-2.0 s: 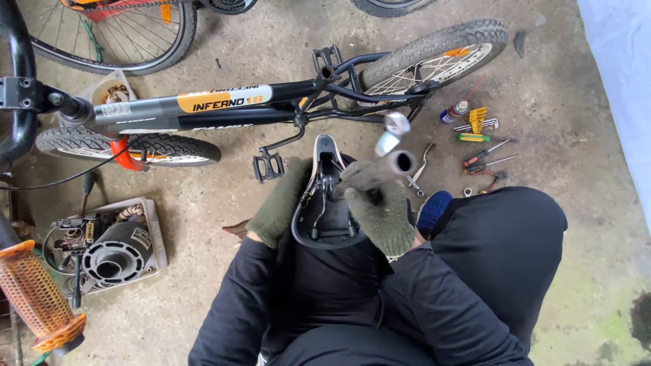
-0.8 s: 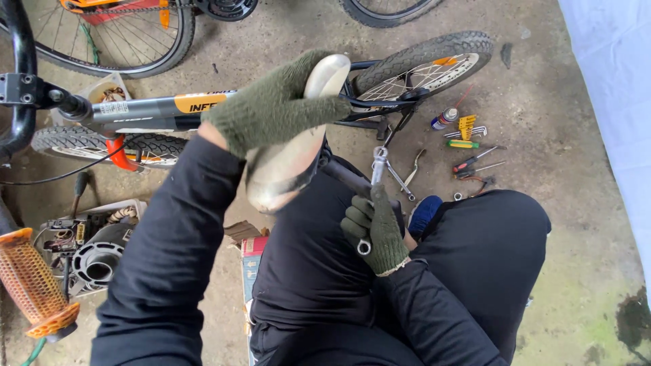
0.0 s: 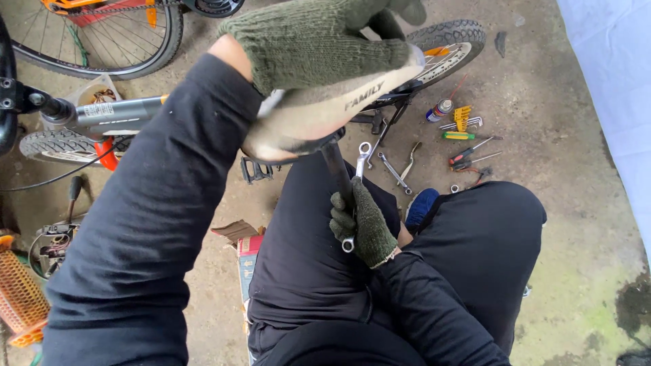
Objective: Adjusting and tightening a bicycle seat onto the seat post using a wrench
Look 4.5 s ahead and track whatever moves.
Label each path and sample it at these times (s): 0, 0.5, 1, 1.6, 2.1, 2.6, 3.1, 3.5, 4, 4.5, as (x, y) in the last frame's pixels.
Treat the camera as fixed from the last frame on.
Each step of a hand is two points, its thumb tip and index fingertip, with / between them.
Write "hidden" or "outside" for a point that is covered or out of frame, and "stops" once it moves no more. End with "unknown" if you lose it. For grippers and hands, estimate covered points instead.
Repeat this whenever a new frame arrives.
white bicycle saddle with metal seat post: (325, 110) (333, 117) (340, 144) (349, 90) (339, 86) (356, 103) (370, 94) (320, 115) (315, 170) (322, 208)
long silver offset ring wrench: (357, 193) (354, 195) (360, 190) (365, 180) (368, 176) (364, 185) (373, 180) (382, 199) (386, 228) (368, 203)
left hand: (386, 66)/(418, 40) (388, 80)/(423, 62) (396, 89)/(419, 50) (292, 93)/(269, 38) (176, 86)/(209, 56) (221, 53)/(248, 43) (228, 52)/(274, 75) (293, 98)/(270, 44) (310, 104)/(302, 79) (320, 166)/(324, 143)
right hand: (359, 181)/(342, 196) (355, 186)/(338, 197) (356, 188)/(337, 193) (342, 187)/(345, 180) (334, 177)/(349, 173) (331, 198)/(339, 183) (340, 193)/(346, 178) (370, 215)/(355, 203) (393, 215)/(353, 203) (357, 218)/(338, 204)

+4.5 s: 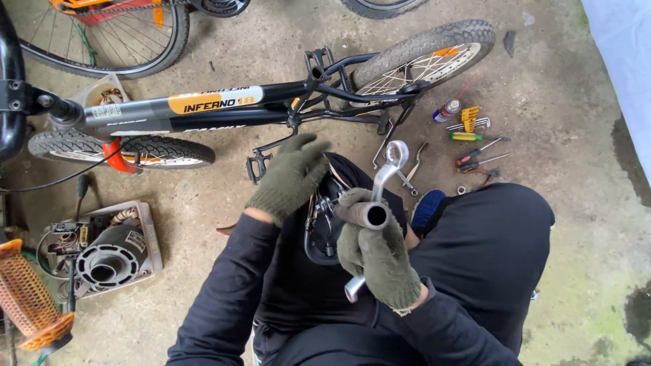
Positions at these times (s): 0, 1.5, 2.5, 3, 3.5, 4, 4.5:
white bicycle saddle with metal seat post: (328, 208) (337, 208) (344, 210) (344, 209) (338, 208) (342, 206) (336, 205)
long silver offset ring wrench: (374, 203) (412, 204) (353, 118) (365, 114) (397, 245) (411, 197) (401, 205)
left hand: (325, 165)/(330, 143) (331, 207)/(345, 191) (343, 211)/(355, 191) (346, 207)/(351, 185) (334, 202)/(343, 182) (338, 205)/(349, 185) (335, 190)/(330, 170)
right hand: (363, 218)/(344, 204) (401, 192)/(388, 209) (339, 94)/(334, 111) (348, 108)/(343, 120) (369, 231)/(365, 201) (382, 183)/(372, 171) (366, 192)/(356, 179)

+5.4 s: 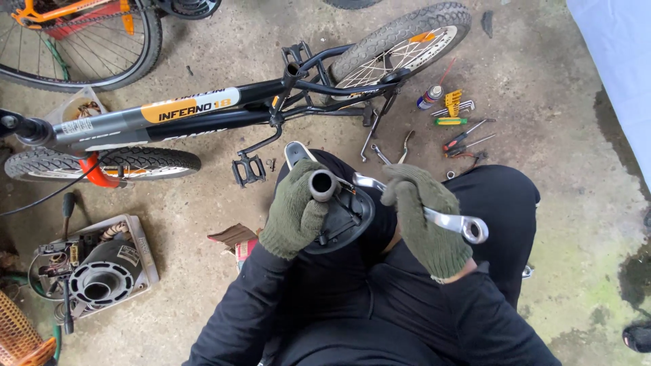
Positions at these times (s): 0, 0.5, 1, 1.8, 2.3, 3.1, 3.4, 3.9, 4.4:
white bicycle saddle with metal seat post: (334, 203) (333, 204) (322, 203) (330, 200) (327, 194) (333, 226) (328, 221) (324, 204) (321, 195)
long silver offset ring wrench: (417, 207) (389, 191) (386, 224) (403, 244) (403, 221) (321, 124) (350, 171) (371, 218) (378, 242)
left hand: (327, 203)/(336, 184) (330, 200)/(332, 176) (317, 184)/(321, 175) (338, 185)/(345, 176) (352, 193)/(345, 174) (354, 196)/(336, 190) (343, 187)/(328, 198) (355, 212)/(345, 157) (333, 214)/(329, 169)
right hand: (397, 189)/(388, 170) (354, 187)/(347, 170) (364, 221)/(347, 206) (389, 234)/(379, 225) (363, 180)/(367, 158) (312, 122)/(325, 103) (317, 136)/(329, 123) (331, 172)/(340, 167) (332, 186)/(344, 176)

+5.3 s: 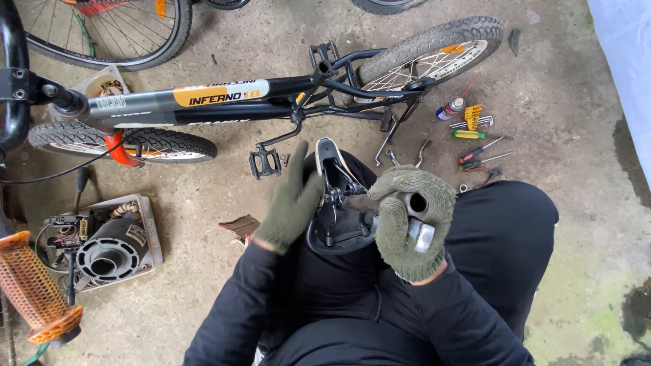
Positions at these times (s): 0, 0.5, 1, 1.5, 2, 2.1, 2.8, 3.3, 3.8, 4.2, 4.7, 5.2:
white bicycle saddle with metal seat post: (338, 201) (335, 199) (318, 158) (323, 152) (324, 148) (324, 151) (328, 152) (337, 157) (335, 186) (331, 184) stops
long silver offset ring wrench: (417, 232) (452, 218) (416, 194) (410, 197) (408, 196) (410, 196) (413, 196) (456, 188) (464, 160) (415, 144) (353, 127) (356, 119)
left hand: (330, 176)/(308, 139) (304, 146)/(307, 142) (334, 85)/(325, 71) (328, 138)/(323, 117) (340, 133)/(318, 97) (343, 133)/(318, 88) (345, 131)/(323, 89) (343, 133)/(333, 110) (323, 153)/(335, 144) (331, 153)/(320, 133) (319, 153)/(322, 129) (345, 186)/(343, 161)
right hand: (384, 200)/(379, 198) (462, 194)/(467, 183) (460, 150)/(443, 152) (442, 153)/(429, 161) (441, 154)/(430, 161) (443, 154)/(435, 160) (449, 153)/(440, 159) (498, 144)/(491, 136) (442, 144)/(452, 115) (391, 124)/(409, 98) (333, 121)/(346, 85) (334, 116)/(346, 79)

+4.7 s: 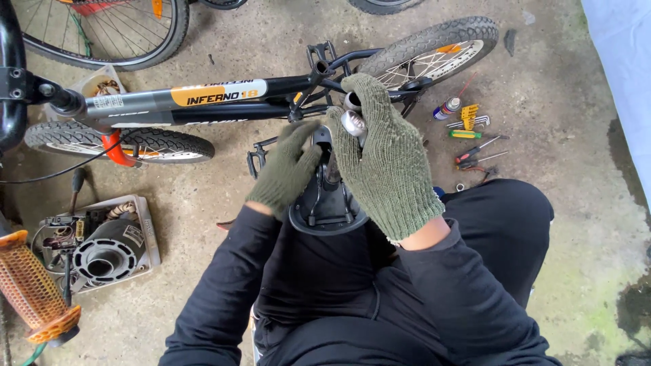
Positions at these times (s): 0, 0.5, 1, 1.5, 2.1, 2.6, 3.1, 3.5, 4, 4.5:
long silver offset ring wrench: (354, 126) (356, 118) (420, 154) (414, 171) (409, 183) (405, 171) (359, 117) (367, 109) (412, 192) (386, 234)
left hand: (319, 152)/(321, 128) (346, 185)/(343, 160) (338, 194)/(332, 174) (339, 192)/(337, 174) (341, 194)/(335, 173) (340, 197)/(337, 173) (343, 199)/(343, 181) (346, 198)/(347, 175) (341, 195)/(338, 176) (343, 199)/(341, 177)
right hand: (333, 120)/(347, 83) (334, 115)/(347, 77) (404, 123)/(402, 93) (471, 157)/(433, 160) (475, 167)/(437, 170) (414, 139)/(391, 152) (363, 74)/(355, 83) (370, 96)/(358, 102) (388, 180)/(379, 182) (361, 210)/(371, 188)

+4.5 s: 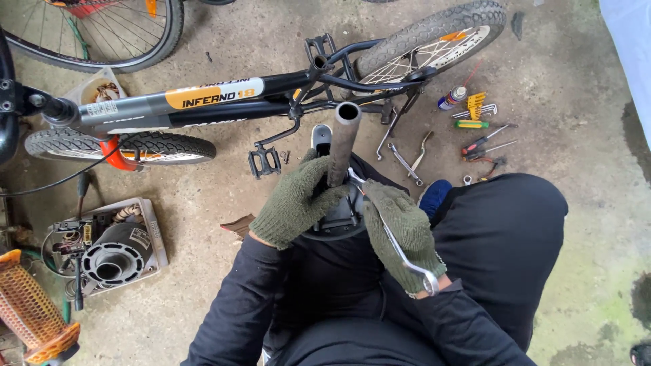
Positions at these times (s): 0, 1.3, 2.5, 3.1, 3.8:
long silver offset ring wrench: (389, 232) (379, 116) (401, 238) (392, 242) (372, 110)
right hand: (362, 208)/(373, 186) (340, 132)/(351, 137) (369, 215)/(365, 197) (370, 231)/(371, 208) (347, 125)/(360, 131)

